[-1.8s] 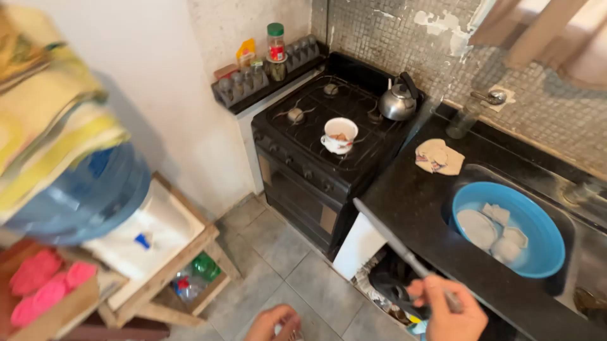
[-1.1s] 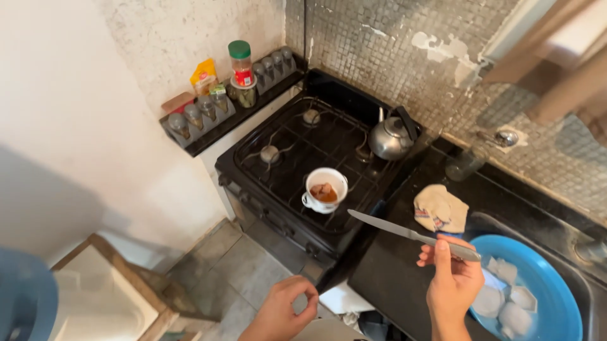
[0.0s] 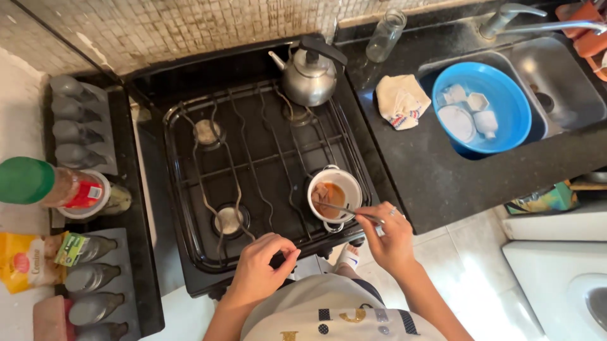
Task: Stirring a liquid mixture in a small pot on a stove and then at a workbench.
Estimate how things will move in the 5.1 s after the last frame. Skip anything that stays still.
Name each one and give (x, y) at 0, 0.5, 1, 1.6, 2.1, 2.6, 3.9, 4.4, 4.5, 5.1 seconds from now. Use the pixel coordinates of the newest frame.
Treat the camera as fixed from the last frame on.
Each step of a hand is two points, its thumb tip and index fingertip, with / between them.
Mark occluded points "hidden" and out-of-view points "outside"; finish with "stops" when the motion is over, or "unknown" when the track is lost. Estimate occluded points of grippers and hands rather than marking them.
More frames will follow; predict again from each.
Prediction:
metal table knife: (351, 212) (356, 208) (354, 213) (355, 209) (355, 224) (348, 217) (357, 211) (358, 204) (355, 202) (352, 222)
left hand: (295, 250)/(291, 256) (326, 234)/(331, 230) (322, 234)/(328, 229) (323, 233)/(327, 228) (325, 233)/(327, 229) (325, 232)/(328, 228) (322, 233)/(327, 228) (327, 230)/(331, 226) (329, 231)/(332, 223) (323, 237)/(327, 230)
right hand: (360, 217)/(357, 213) (365, 214)/(362, 211) (362, 217)/(360, 216) (360, 217)/(357, 215) (353, 226)/(353, 224) (343, 216)/(344, 212) (361, 216)/(361, 215) (357, 208)/(357, 206) (355, 205)/(354, 204) (354, 224)/(351, 223)

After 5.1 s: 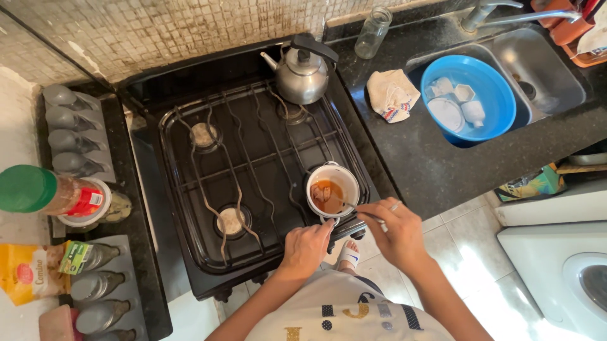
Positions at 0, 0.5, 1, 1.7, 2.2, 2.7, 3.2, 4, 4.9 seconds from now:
metal table knife: (358, 210) (358, 206) (359, 201) (363, 203) (353, 207) (356, 201) (388, 183) (397, 174) (392, 140)
small white two-handled pot: (332, 191) (331, 191) (328, 187) (327, 185) (327, 185) (328, 186) (331, 183) (337, 177) (345, 177)
left hand: (328, 231)/(332, 223) (325, 229)/(329, 223) (319, 223)/(327, 215) (318, 220)/(325, 212) (319, 221)/(325, 212) (321, 221)/(327, 213) (341, 221)/(344, 210) (362, 199)/(358, 188) (371, 190)/(363, 194)
right hand: (360, 213)/(357, 212) (362, 209)/(361, 208) (356, 202)/(357, 197) (358, 202)/(359, 201) (346, 208)/(345, 207) (349, 201)/(349, 196) (388, 186)/(382, 181) (406, 167)/(400, 168) (391, 141)/(388, 144)

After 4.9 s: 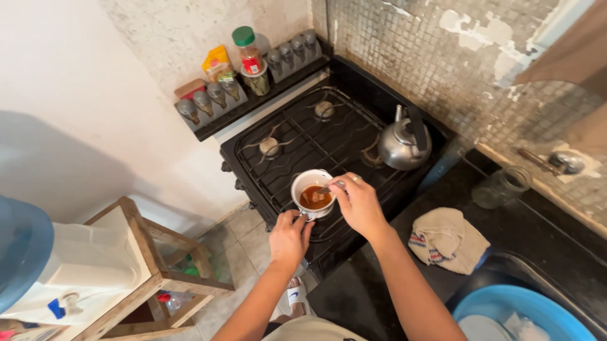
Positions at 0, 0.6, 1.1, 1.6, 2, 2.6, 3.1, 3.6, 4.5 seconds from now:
metal table knife: (334, 187) (333, 189) (318, 190) (305, 188) (297, 190) (292, 178) (287, 183) stops
left hand: (312, 223)/(307, 217) (311, 222)/(308, 218) (296, 211)/(298, 206) (289, 204)/(296, 202) (286, 197)/(292, 198) (282, 191)/(286, 192) stops
right hand: (332, 185)/(329, 184) (333, 186)/(331, 189) (319, 191)/(319, 188) (298, 185)/(303, 186) (291, 187)/(297, 188) (292, 177)/(294, 174) (283, 181)/(288, 182) stops

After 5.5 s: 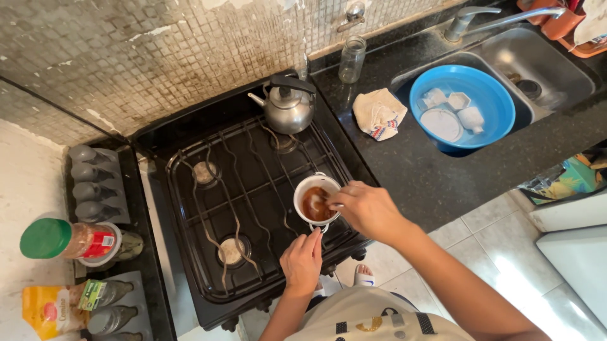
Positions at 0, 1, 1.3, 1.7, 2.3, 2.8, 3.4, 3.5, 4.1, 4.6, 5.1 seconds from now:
metal table knife: (335, 205) (326, 211) (338, 203) (337, 208) (337, 219) (325, 220) (324, 224) (325, 219) (335, 219) (341, 220) (345, 217)
right hand: (337, 205)/(332, 204) (325, 215)/(321, 208) (337, 206)/(335, 203) (336, 212)/(334, 207) (338, 223)/(336, 217) (323, 226)/(319, 219) (325, 230)/(322, 224) (333, 220)/(319, 212) (333, 223)/(327, 216) (343, 225)/(340, 218) (342, 219)/(340, 214)

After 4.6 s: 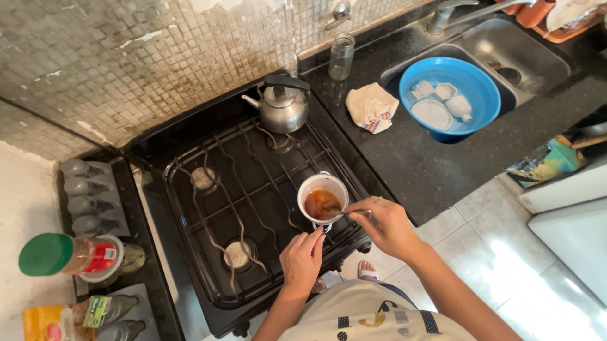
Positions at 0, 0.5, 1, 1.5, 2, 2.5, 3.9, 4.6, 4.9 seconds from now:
metal table knife: (349, 211) (353, 208) (354, 205) (361, 214) (353, 231) (363, 222) (355, 229) (367, 224) (362, 233)
small white two-handled pot: (322, 199) (323, 198) (325, 199) (335, 211) stops
left hand: (322, 235)/(321, 227) (321, 234)/(322, 228) (325, 227)/(329, 229) (331, 239)/(335, 238) stops
right hand: (352, 216)/(347, 210) (350, 210)/(347, 206) (359, 208)/(355, 204) (369, 218)/(366, 214) (362, 237)/(356, 232) (367, 228)/(373, 227) (359, 222)/(361, 238) (371, 226)/(375, 233) (362, 233)/(375, 244)

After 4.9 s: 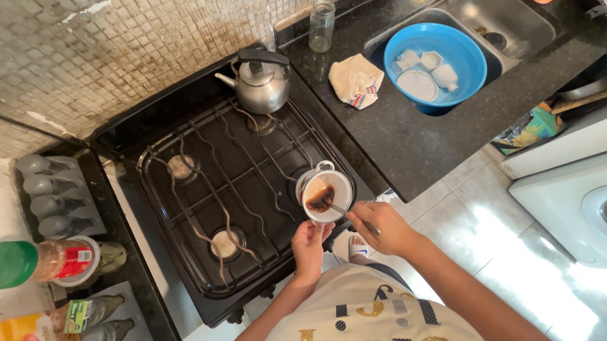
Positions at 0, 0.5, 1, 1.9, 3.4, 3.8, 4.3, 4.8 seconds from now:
metal table knife: (350, 216) (359, 201) (355, 212) (342, 221) (351, 213) (352, 210) (351, 208) (346, 213)
right hand: (350, 216)/(364, 226) (371, 185)/(361, 200) (360, 210)/(356, 217) (344, 219)/(351, 231) (353, 212)/(364, 220) (353, 200)/(364, 218) (358, 201)/(352, 214) (352, 203)/(347, 218)

